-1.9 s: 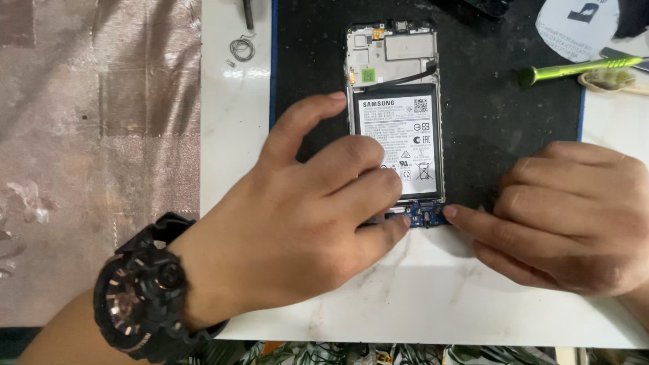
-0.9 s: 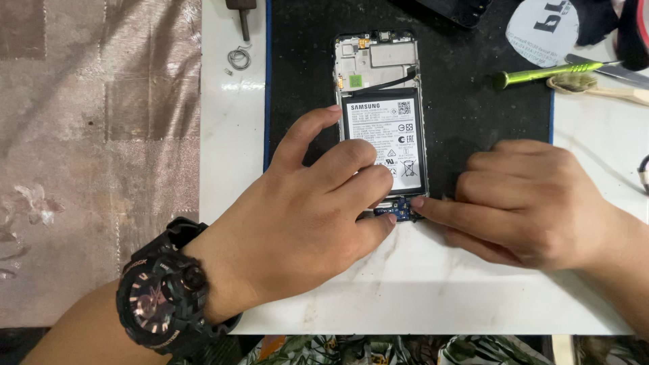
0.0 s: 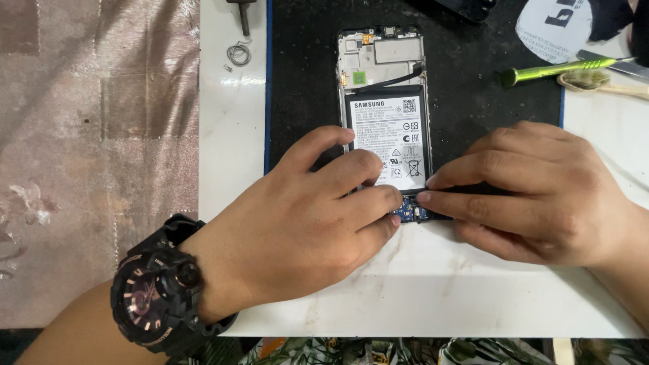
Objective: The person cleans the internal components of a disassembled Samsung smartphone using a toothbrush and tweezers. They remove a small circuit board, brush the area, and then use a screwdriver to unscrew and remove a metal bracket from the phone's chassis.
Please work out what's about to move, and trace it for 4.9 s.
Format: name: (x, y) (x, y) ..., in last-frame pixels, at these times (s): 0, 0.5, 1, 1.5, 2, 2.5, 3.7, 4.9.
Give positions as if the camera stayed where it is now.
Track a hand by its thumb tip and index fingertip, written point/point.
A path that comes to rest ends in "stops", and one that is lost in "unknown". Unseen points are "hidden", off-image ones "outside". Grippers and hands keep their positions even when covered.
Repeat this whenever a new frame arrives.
left hand: (383, 240)/(383, 228) (385, 235)/(381, 223) (385, 236)/(364, 227) (382, 236)/(372, 228) (374, 240)/(380, 229) (388, 239)/(378, 228) (382, 237)/(381, 228) (385, 240)/(388, 223)
right hand: (455, 225)/(433, 203) (438, 226)/(424, 201) (436, 222)/(420, 203) (436, 225)/(418, 200) (459, 224)/(438, 197) (452, 225)/(433, 201) (440, 228)/(421, 200) (448, 226)/(422, 202)

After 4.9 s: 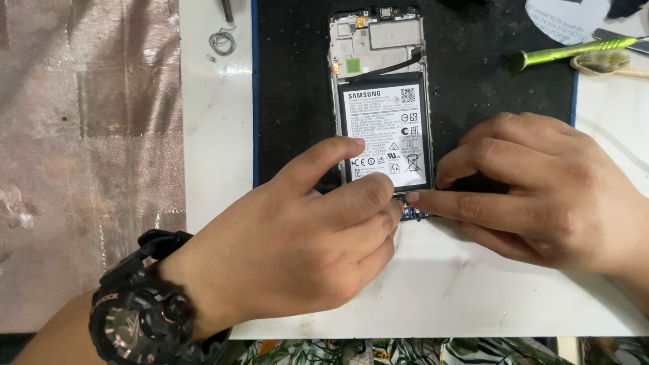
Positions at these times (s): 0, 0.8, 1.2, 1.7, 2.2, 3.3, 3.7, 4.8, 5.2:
left hand: (381, 246)/(385, 227) (384, 243)/(383, 227) (389, 244)/(376, 232) (388, 242)/(374, 230) (390, 240)/(366, 236) (389, 244)/(364, 240) (389, 242)/(360, 242) (366, 202)/(389, 195) (382, 237)/(350, 220)
right hand: (449, 226)/(421, 202) (446, 227)/(423, 203) (440, 218)/(421, 200) (455, 212)/(418, 201) (462, 215)/(419, 201) (463, 216)/(420, 203) (464, 216)/(420, 202) (478, 160)/(466, 141) (489, 170)/(495, 147)

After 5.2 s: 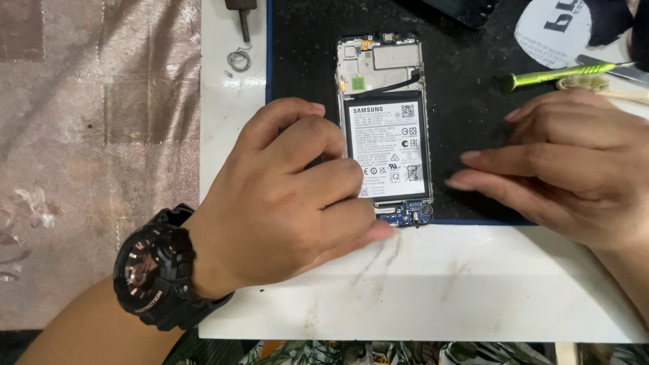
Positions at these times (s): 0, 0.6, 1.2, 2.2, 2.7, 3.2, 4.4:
black plastic speaker bracket: hidden hidden outside outside outside hidden (497, 238)
left hand: (384, 232)/(355, 217) (361, 181)/(385, 167) (370, 189)/(390, 179) (370, 268)/(350, 69) (368, 264)/(348, 66) (363, 267)/(349, 68) (410, 263)/(394, 246)
right hand: (481, 182)/(484, 160) (589, 110)/(622, 72) outside (451, 260)/(450, 159) (448, 255)/(444, 155) outside (487, 203)/(468, 188)

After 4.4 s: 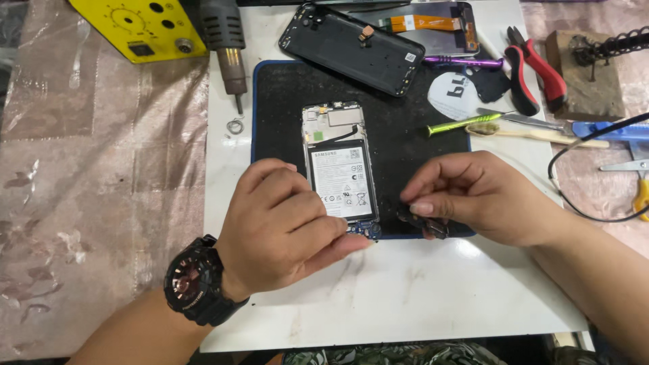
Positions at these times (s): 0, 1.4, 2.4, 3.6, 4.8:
disassembled Samsung phone chassis: (340, 173) (340, 173) (340, 173) (319, 155) (297, 159)
black plastic speaker bracket: (421, 222) (386, 220) (379, 216) (326, 153) (375, 217)
green precision screwdriver: (465, 124) (463, 121) (454, 110) (459, 130) (459, 130)
left hand: (361, 247)/(344, 229) (351, 229)/(355, 225) (349, 228)/(349, 224) (303, 179)/(304, 172) (356, 231)/(354, 225)
right hand: (422, 206)/(408, 198) (493, 113)/(488, 103) (460, 145)/(428, 134) (352, 236)/(358, 180) unknown

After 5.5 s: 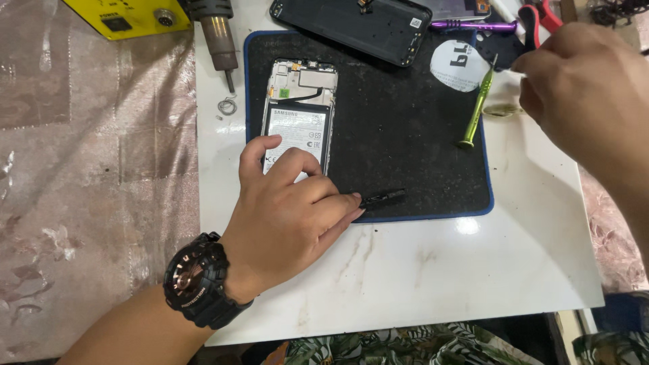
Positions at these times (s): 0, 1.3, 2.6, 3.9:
metal tweezers: hidden (450, 146) (455, 152) (472, 171)
left hand: (354, 214)/(350, 208) (344, 195)/(345, 200) stops
right hand: (535, 80)/(527, 67) (431, 175)/(434, 160) (427, 183)/(427, 169) (426, 193)/(425, 184)

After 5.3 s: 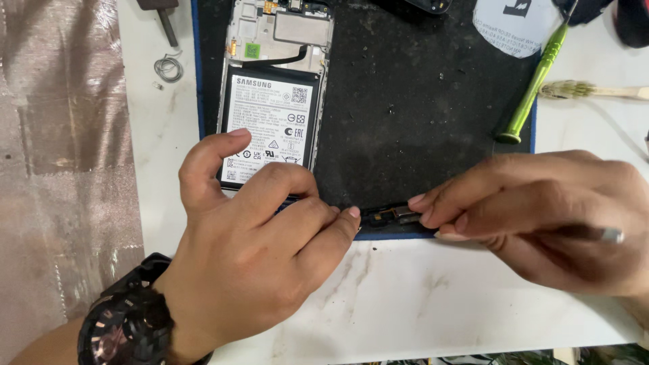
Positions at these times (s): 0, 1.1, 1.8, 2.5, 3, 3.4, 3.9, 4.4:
black plastic speaker bracket: (380, 216) (382, 217) (379, 220) (372, 217) (377, 215) (380, 216) (372, 223) (367, 220)
metal tweezers: (553, 232) (565, 269) (530, 193) (535, 233) (493, 58) (473, 87) stops
cream-colored toothbrush: (608, 91) (608, 91) (608, 91) (608, 91) (608, 91) (644, 95) (631, 98) (478, 214)
left hand: (343, 221)/(343, 227) (341, 227)/(344, 226) (342, 230)/(342, 235) (337, 226)/(340, 227) (334, 230)/(341, 228) (338, 235)/(353, 219) (339, 229)/(354, 226) (336, 227)/(347, 222)
right hand: (461, 229)/(463, 225) (460, 250)/(462, 239) (470, 221)/(474, 214) (447, 231)/(455, 226) (512, 129)/(536, 45) (642, 81)/(624, 54) (595, 115)/(588, 78) (496, 224)/(439, 205)

